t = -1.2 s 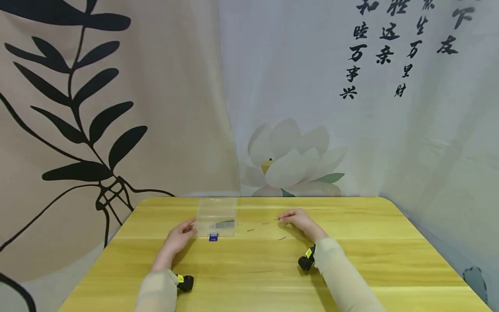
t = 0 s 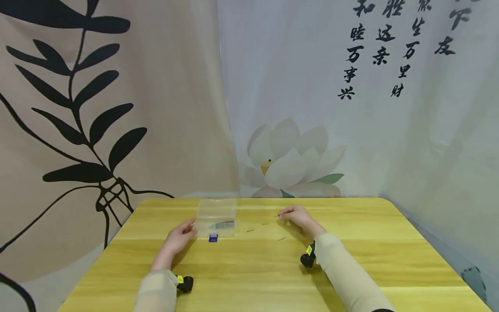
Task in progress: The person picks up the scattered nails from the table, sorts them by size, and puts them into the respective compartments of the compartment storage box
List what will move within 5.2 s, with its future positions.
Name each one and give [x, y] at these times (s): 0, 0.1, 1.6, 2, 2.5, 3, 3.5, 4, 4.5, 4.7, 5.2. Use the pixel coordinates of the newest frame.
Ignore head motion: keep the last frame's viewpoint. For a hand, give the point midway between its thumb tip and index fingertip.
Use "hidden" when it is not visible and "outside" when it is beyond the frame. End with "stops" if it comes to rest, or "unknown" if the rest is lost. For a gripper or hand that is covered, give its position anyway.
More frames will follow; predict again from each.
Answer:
small metal nail: [278, 216] [278, 210] [256, 200] [247, 207] [239, 215] [231, 220] [228, 222] [228, 224] hidden hidden hidden
right hand: [275, 215] [275, 209] [252, 199] [245, 207] [236, 215] [230, 219] [227, 223] [226, 225] [244, 220] [258, 220] [280, 229]

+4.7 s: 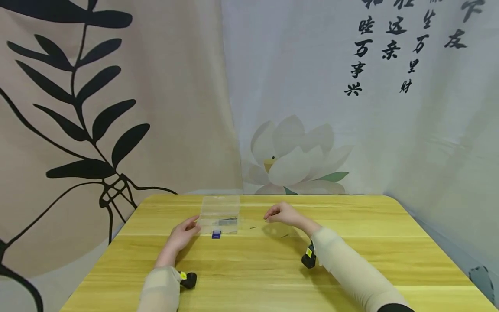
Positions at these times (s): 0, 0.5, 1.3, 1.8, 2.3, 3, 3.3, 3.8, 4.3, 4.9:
small metal nail: [285, 236] [285, 236] [285, 235] [285, 235] [285, 236] [285, 210] [282, 208] [284, 203] [284, 202] [269, 201]
right hand: [261, 218] [283, 227] [282, 234] [283, 234] [282, 234] [281, 210] [279, 206] [281, 203] [280, 201] [265, 201]

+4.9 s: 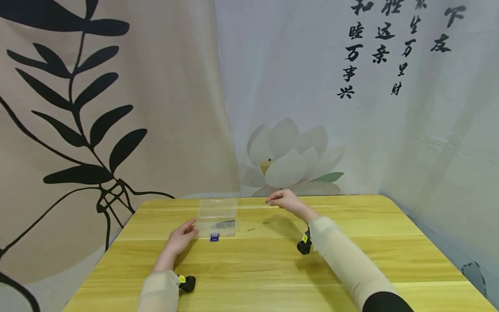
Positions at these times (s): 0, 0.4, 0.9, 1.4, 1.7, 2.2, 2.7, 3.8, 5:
small metal nail: [266, 203] [253, 207] [240, 214] [233, 222] [230, 223] [228, 224] hidden hidden hidden
right hand: [262, 202] [251, 205] [238, 213] [232, 220] [229, 223] [227, 225] [235, 218] [262, 222] [263, 221]

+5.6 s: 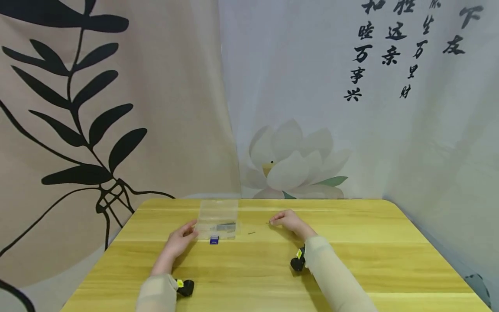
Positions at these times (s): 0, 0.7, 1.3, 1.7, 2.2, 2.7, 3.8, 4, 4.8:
small metal nail: [268, 224] [268, 222] [271, 216] [272, 206] [271, 200] [267, 203] [236, 218] [233, 221] [228, 227]
right hand: [265, 222] [265, 222] [268, 216] [269, 206] [266, 199] [263, 202] [233, 217] [230, 220] [225, 227]

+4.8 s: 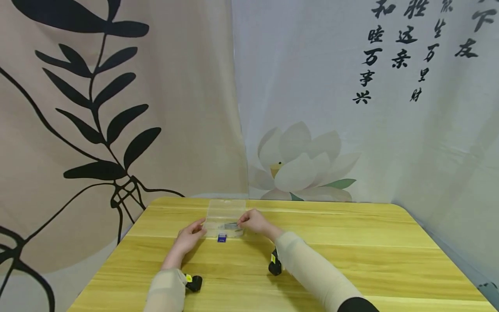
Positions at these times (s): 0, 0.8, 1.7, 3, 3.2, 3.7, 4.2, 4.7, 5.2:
small metal nail: [259, 232] [259, 232] [259, 235] [265, 211] [264, 208] [264, 202] [262, 205] [247, 210] [240, 218]
right hand: [233, 226] [253, 224] [256, 232] [263, 210] [262, 206] [262, 201] [260, 203] [244, 208] [237, 217]

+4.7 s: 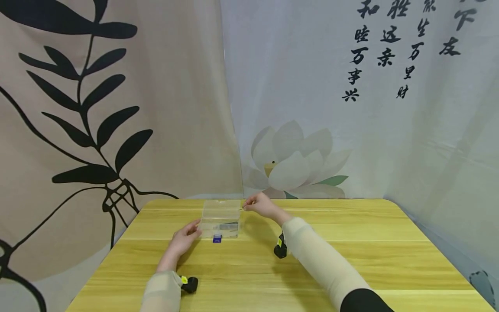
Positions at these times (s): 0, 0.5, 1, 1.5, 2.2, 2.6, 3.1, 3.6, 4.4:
small metal nail: [242, 209] [235, 217] [232, 222] [230, 224] [231, 226] hidden hidden hidden hidden
right hand: [239, 207] [232, 216] [229, 223] [228, 225] [228, 226] [232, 223] [246, 216] [263, 215] [283, 213]

